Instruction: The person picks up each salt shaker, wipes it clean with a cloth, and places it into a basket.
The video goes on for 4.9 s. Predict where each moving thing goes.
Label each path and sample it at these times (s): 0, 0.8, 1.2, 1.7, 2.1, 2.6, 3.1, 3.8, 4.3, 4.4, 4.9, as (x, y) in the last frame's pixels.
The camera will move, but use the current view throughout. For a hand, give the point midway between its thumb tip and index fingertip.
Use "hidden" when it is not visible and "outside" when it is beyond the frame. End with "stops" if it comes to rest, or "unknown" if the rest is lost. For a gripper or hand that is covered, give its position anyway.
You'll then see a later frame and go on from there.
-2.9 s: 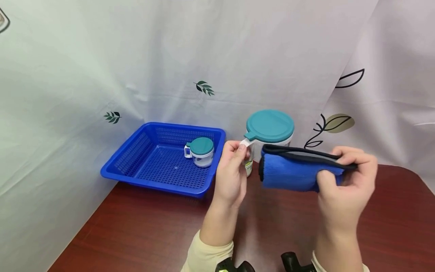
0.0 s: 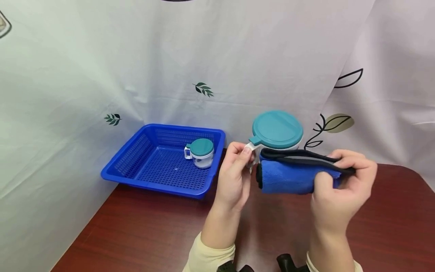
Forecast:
salt shaker with teal lid: (277, 135) (279, 154) (277, 154) (273, 147) (261, 139) (258, 139) (262, 142) (281, 156) (292, 179) (298, 183) (304, 201)
folded blue cloth with black trim: (302, 172) (322, 188) (314, 189) (317, 179) (329, 144) (307, 158) (327, 157) (330, 147) (330, 152) (320, 149) (316, 156)
left hand: (244, 150) (238, 151) (237, 150) (235, 148) (226, 145) (223, 145) (226, 146) (243, 154) (255, 163) (260, 167) (268, 174)
right hand: (340, 172) (360, 166) (354, 168) (360, 166) (356, 158) (319, 172) (364, 168) (359, 158) (360, 163) (357, 161) (353, 164)

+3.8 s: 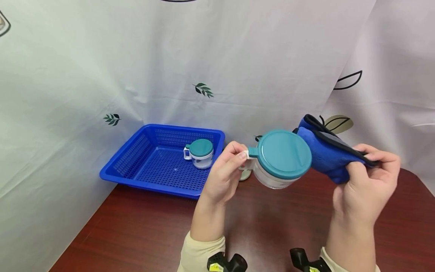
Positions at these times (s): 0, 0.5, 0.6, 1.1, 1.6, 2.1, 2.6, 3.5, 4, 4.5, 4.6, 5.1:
salt shaker with teal lid: (281, 159) (292, 181) (298, 186) (304, 204) (293, 198) (279, 167) (255, 141) (277, 141) (279, 155) (273, 174) (272, 176) (285, 167)
folded blue cloth with black trim: (330, 150) (330, 154) (320, 151) (316, 158) (320, 159) (320, 151) (314, 155) (295, 179) (359, 156) (294, 156) (295, 160) (322, 150)
left hand: (243, 156) (255, 166) (260, 169) (268, 177) (261, 172) (243, 153) (221, 143) (245, 150) (247, 152) (259, 157) (258, 157) (262, 160)
right hand: (359, 161) (360, 165) (357, 164) (353, 166) (352, 167) (346, 169) (346, 171) (332, 169) (400, 175) (323, 192) (330, 193) (358, 180)

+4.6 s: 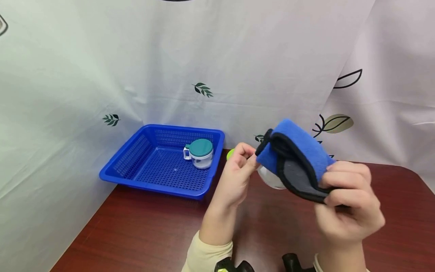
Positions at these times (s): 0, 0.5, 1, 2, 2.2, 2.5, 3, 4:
salt shaker with teal lid: (272, 175) (285, 167) (275, 159) (268, 170) (261, 169) (266, 158) (258, 168) hidden
folded blue cloth with black trim: (296, 159) (322, 149) (313, 140) (293, 150) (293, 159) (312, 151) (295, 163) hidden
left hand: (258, 156) (262, 160) (248, 152) (243, 149) (237, 148) stops
right hand: (331, 192) (358, 179) (321, 161) (305, 168) (307, 179) (323, 167) (309, 185) unknown

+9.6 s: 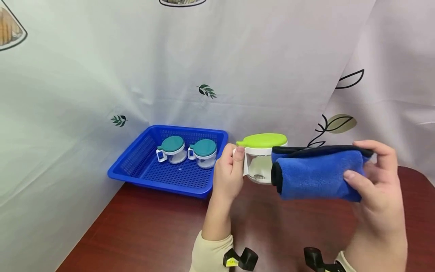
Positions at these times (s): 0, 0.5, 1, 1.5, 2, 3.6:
salt shaker with lime green lid: (263, 157) (260, 154) (257, 152) (256, 147) (253, 152) (253, 152)
folded blue cloth with black trim: (319, 174) (318, 173) (307, 173) (291, 175) (307, 169) (314, 167)
left hand: (240, 152) (236, 153) (235, 151) (232, 150) (230, 150) (226, 148)
right hand: (352, 158) (346, 158) (335, 159) (326, 161) (337, 158) (343, 153)

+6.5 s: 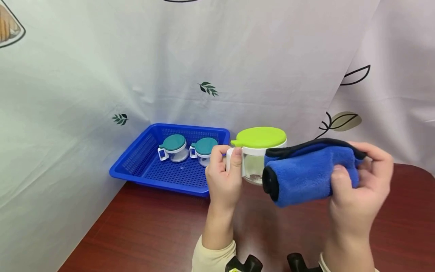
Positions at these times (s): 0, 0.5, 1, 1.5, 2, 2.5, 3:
salt shaker with lime green lid: (260, 153) (255, 151) (258, 149) (266, 162) (261, 162) (261, 161) (262, 152)
folded blue cloth with black trim: (311, 172) (307, 173) (304, 173) (326, 178) (331, 173) (329, 174) (306, 176)
left hand: (236, 152) (233, 152) (234, 152) (231, 150) (224, 151) (226, 151) (234, 152)
right hand: (347, 155) (341, 160) (340, 159) (367, 156) (370, 154) (366, 153) (344, 161)

